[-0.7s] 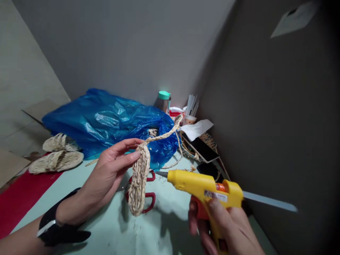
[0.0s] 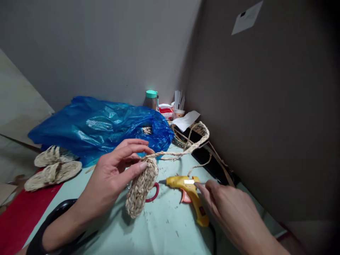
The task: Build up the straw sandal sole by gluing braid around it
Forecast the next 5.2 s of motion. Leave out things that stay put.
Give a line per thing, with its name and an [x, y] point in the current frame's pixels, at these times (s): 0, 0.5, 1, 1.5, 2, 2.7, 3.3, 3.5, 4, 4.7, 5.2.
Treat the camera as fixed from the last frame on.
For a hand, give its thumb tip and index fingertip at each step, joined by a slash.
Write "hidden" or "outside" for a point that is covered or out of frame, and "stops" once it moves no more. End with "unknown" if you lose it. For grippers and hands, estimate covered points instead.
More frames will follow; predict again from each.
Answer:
woven straw sandal sole with braid tail: [142, 187] [144, 188] [147, 182] [148, 182] [147, 180] [146, 184] [148, 186] [148, 185] [146, 182] [142, 179] [136, 173]
left hand: [150, 159]/[153, 156] [152, 161]/[158, 158] [153, 160]/[157, 159] [152, 161]/[157, 160] [148, 161]/[155, 159] [149, 161]/[151, 157] [153, 164]/[144, 155] [153, 164]/[143, 154] [150, 161]/[139, 152] [143, 157]/[135, 150] [139, 153]/[130, 147]
right hand: [195, 185]/[205, 200] [178, 167]/[170, 160] [170, 177]/[164, 165] [166, 180]/[161, 170] [163, 182]/[158, 174] [163, 181]/[156, 174] [166, 182]/[158, 177] [164, 181]/[157, 180] [167, 189]/[152, 173] [152, 181]/[145, 165] [138, 183]/[143, 159]

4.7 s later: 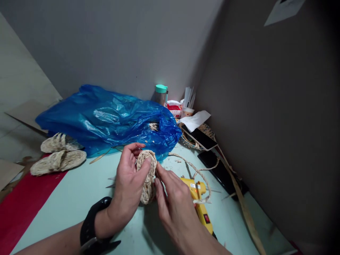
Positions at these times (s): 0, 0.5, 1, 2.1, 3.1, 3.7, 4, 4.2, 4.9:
woven straw sandal sole with braid tail: [148, 178] [142, 171] [146, 169] [160, 168] [166, 160] [164, 164] [158, 170] [150, 182] [141, 194]
left hand: [151, 155]/[143, 147] [146, 150]/[138, 143] [147, 151]/[136, 141] [138, 137]/[138, 147] unknown
right hand: [158, 181]/[151, 163] [143, 182]/[149, 157] [142, 178]/[147, 157] [164, 176]/[165, 157] [167, 173]/[171, 160] [166, 177]/[171, 164] [163, 183]/[164, 170] [157, 193]/[154, 181] [149, 202]/[140, 190]

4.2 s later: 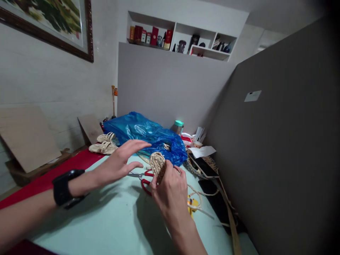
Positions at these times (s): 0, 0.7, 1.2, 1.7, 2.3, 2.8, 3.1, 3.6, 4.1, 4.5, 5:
woven straw sandal sole with braid tail: [158, 166] [150, 174] [147, 176] [145, 178] [150, 172] [146, 187] [147, 190] [149, 194] [144, 205] [142, 206] [142, 194]
left hand: [146, 163]/[153, 147] [144, 181]/[158, 161] [142, 184]/[157, 164] [142, 186]/[157, 168] [148, 161]/[146, 162] [149, 167]/[147, 170] [151, 172]/[148, 175] [150, 174]/[150, 172] [153, 181]/[154, 182] [150, 181]/[150, 183] [145, 169]/[146, 171]
right hand: [160, 176]/[160, 166] [153, 181]/[150, 171] [151, 184]/[148, 173] [148, 187]/[147, 170] [150, 178]/[158, 161] [162, 174]/[155, 166] [159, 183]/[151, 173] [158, 184]/[154, 177] [157, 185]/[153, 189] [189, 171]/[187, 174] [157, 180]/[157, 177]

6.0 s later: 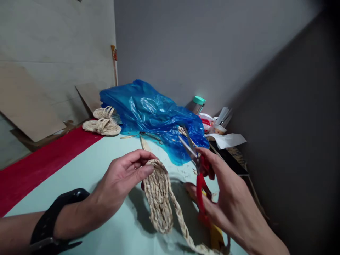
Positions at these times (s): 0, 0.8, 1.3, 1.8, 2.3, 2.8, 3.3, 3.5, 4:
woven straw sandal sole with braid tail: [158, 196] [163, 201] [161, 203] [158, 206] [158, 210] [157, 213] [158, 210] [158, 213] [159, 220]
red-handled scissors: [199, 165] [187, 179] [182, 182] [183, 184] [184, 184] [181, 186] [182, 185] [182, 187] [185, 192]
left hand: [156, 164]/[156, 160] [160, 171]/[162, 165] [160, 170]/[163, 166] [162, 171]/[165, 171] [163, 172]/[166, 170] [163, 173]/[164, 171] [161, 176]/[165, 176] [161, 179]/[167, 177] [164, 180]/[169, 181]
right hand: [195, 181]/[196, 150] [189, 199]/[184, 172] [186, 200]/[184, 174] [191, 199]/[184, 175] [193, 197]/[185, 174] [195, 194]/[185, 178] [189, 191]/[183, 173] [195, 191]/[184, 176] [197, 193]/[185, 184]

